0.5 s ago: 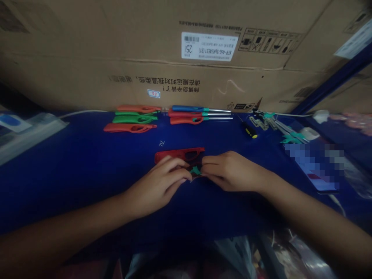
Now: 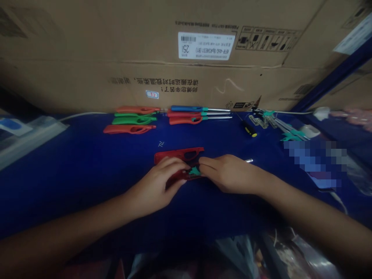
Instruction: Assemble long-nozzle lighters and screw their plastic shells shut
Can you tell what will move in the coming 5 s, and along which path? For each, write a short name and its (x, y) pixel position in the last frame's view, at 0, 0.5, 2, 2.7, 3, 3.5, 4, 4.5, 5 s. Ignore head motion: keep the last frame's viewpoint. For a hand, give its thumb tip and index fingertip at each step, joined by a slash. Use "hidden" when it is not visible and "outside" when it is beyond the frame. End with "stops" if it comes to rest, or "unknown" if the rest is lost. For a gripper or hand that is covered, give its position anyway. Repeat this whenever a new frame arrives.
clear plastic gas tank: hidden hidden hidden hidden hidden (214, 118) (171, 152) (176, 156) (178, 166)
metal lighter nozzle with green mechanism: (196, 171) (195, 172) (199, 173) (205, 172) (205, 172) (205, 172) (201, 173) (196, 170) (195, 167)
left hand: (184, 178)/(192, 170) (184, 179)/(191, 171) (182, 180)/(198, 171) (179, 183)/(194, 171) (180, 181)/(194, 172) (188, 164)/(192, 146) (179, 158)/(183, 157) (175, 158)/(178, 164) (173, 165)/(175, 171)
right hand: (207, 172)/(205, 176) (209, 173)/(205, 177) (208, 171)/(204, 174) (255, 127)/(251, 124) (257, 130)/(254, 123) (216, 127)/(213, 124) (190, 182)/(186, 175) (196, 174)/(196, 175) (195, 168)/(196, 165)

